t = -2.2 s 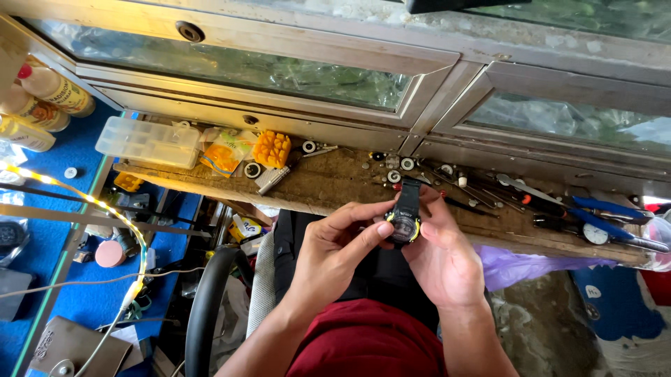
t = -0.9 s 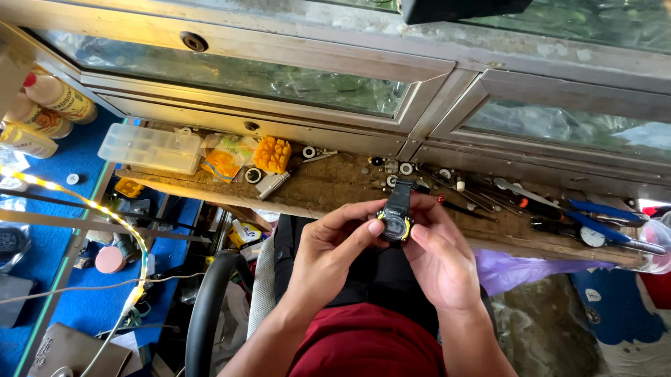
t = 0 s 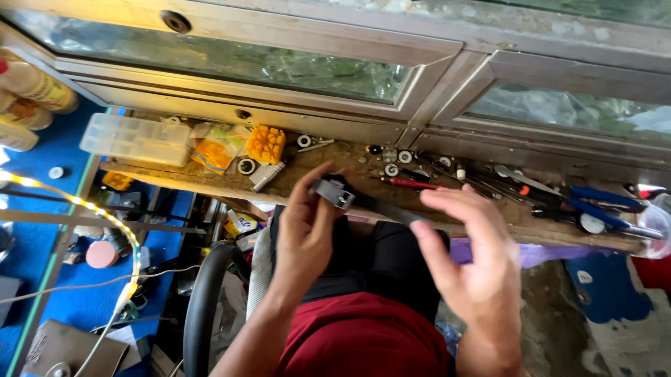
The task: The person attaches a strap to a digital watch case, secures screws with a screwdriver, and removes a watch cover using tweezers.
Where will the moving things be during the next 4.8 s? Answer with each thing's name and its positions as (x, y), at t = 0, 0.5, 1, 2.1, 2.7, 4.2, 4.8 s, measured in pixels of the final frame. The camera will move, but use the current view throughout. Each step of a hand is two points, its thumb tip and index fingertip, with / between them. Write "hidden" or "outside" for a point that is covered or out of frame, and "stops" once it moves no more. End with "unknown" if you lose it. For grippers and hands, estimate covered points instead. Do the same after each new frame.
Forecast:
black digital watch with strap: (335, 192) (317, 177) (332, 176) (331, 175) (333, 173) (335, 173) (343, 168)
red precision screwdriver: (410, 183) (408, 181) (397, 190) (371, 191) (366, 195) (381, 187) (364, 175)
left hand: (332, 194)/(333, 166) (307, 169)/(317, 145) (323, 169)/(338, 145) (323, 167)/(341, 151) (324, 167)/(340, 156) (331, 179)/(336, 150) (340, 193)/(336, 148)
right hand: (417, 222)/(426, 200) (412, 194)/(415, 180) (391, 189)/(382, 175) (364, 190)/(358, 177) (362, 193)/(357, 178) (370, 188)/(372, 178) (335, 175)/(349, 169)

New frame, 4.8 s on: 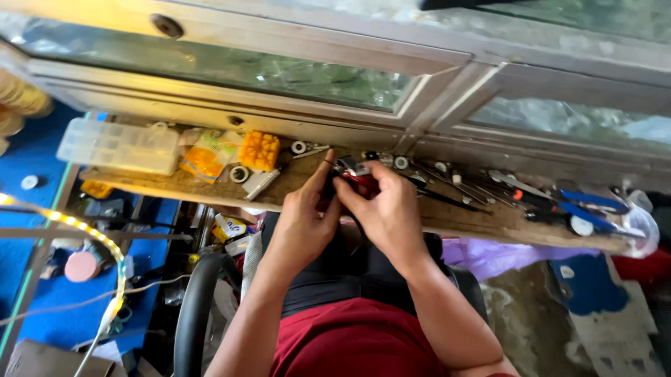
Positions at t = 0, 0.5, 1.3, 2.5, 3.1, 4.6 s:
black digital watch with strap: (341, 175) (338, 179) (313, 178) (341, 192) (332, 187) (279, 231)
red precision screwdriver: (363, 182) (365, 187) (421, 183) (399, 169) (407, 225) hidden
left hand: (339, 200)/(334, 155) (340, 192)/(341, 155) (312, 177)/(310, 159) (338, 194)/(349, 173) (322, 185)/(325, 151) (304, 209)/(309, 182)
right hand: (333, 182)/(347, 175) (342, 187)/(351, 175) (402, 185)/(401, 179) (392, 183)/(391, 151) (394, 230)/(393, 205) unknown

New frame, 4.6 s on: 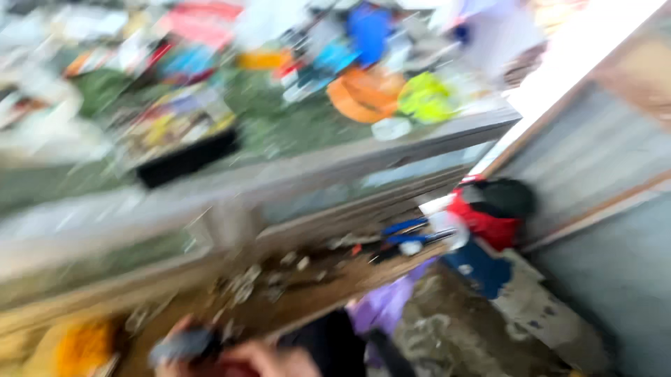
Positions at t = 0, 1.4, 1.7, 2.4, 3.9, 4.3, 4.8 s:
black digital watch with strap: (191, 348) hidden hidden (248, 277) stops

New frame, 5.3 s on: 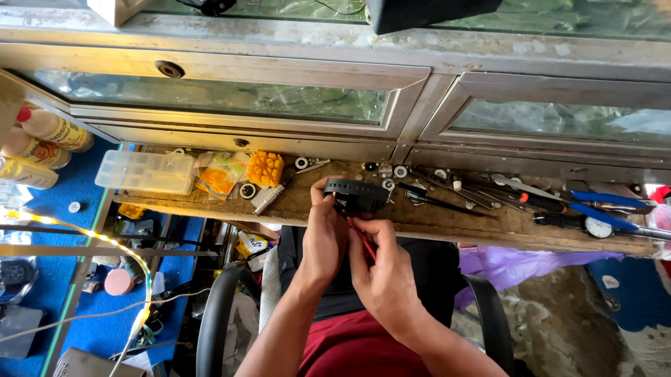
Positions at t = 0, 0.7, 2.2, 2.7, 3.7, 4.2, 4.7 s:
black digital watch with strap: (345, 202) (345, 202) (343, 191) (350, 182) (312, 204) (318, 199) (330, 204)
red precision screwdriver: (363, 239) (363, 239) (426, 204) (429, 200) (415, 207) (423, 205) (423, 205)
black tweezers: (445, 204) (445, 204) (445, 204) (445, 204) (438, 195) stops
left hand: (330, 201)/(341, 184) (330, 202)/(342, 183) (341, 192)/(342, 175) (352, 187)/(345, 174) (318, 205)/(321, 186) (318, 202)/(307, 199) (343, 210)/(329, 170)
right hand: (352, 239)/(357, 227) (352, 239)/(358, 225) (418, 204)/(419, 184) (419, 196)/(421, 180) (414, 212)/(408, 199) (445, 197)/(440, 193) (434, 218)/(438, 203)

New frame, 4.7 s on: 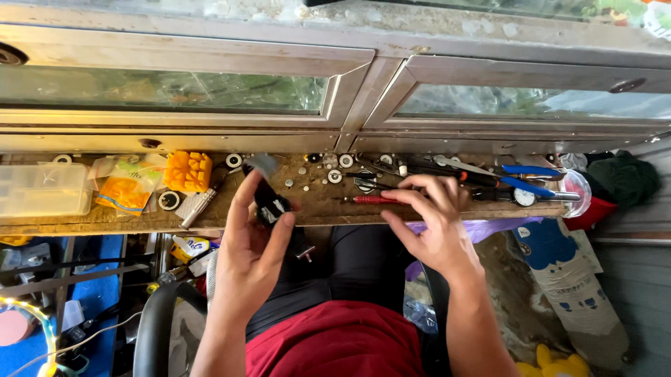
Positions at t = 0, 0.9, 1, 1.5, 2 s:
black digital watch with strap: (272, 212) (275, 188) (273, 188) (272, 192) (264, 193)
red precision screwdriver: (373, 199) (411, 194) stops
left hand: (288, 218)/(266, 172) (301, 208)/(264, 137) (298, 208)/(263, 139) (284, 205)/(263, 146) (270, 198)/(265, 149)
right hand: (385, 210)/(387, 194) (423, 207)/(415, 189) (416, 206)/(410, 187) (410, 201)/(414, 186) (417, 194)/(421, 187)

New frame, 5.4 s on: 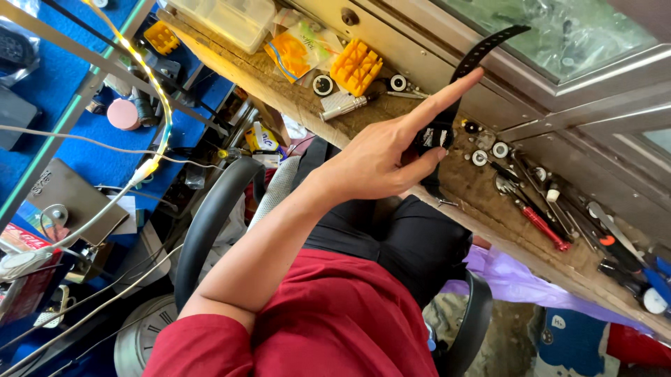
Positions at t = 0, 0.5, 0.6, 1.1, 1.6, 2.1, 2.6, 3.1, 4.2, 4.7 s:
black digital watch with strap: (435, 137) (443, 136) (446, 138) (451, 139) (459, 136) (463, 135) (461, 137) (500, 141) (489, 140) (471, 139)
round silver watch back cover: (506, 183) (506, 183) (506, 183) (506, 183) (515, 181) (510, 189) (538, 189) (529, 158) (520, 145) (495, 152)
left hand: (436, 155)/(467, 79) (443, 158)/(476, 84) (447, 158)/(482, 82) (456, 174)/(484, 84) (465, 175)/(488, 77) (468, 173)/(491, 77) (470, 174)/(489, 79) (506, 177)/(525, 77) (491, 150)/(505, 72) (461, 143)/(485, 72)

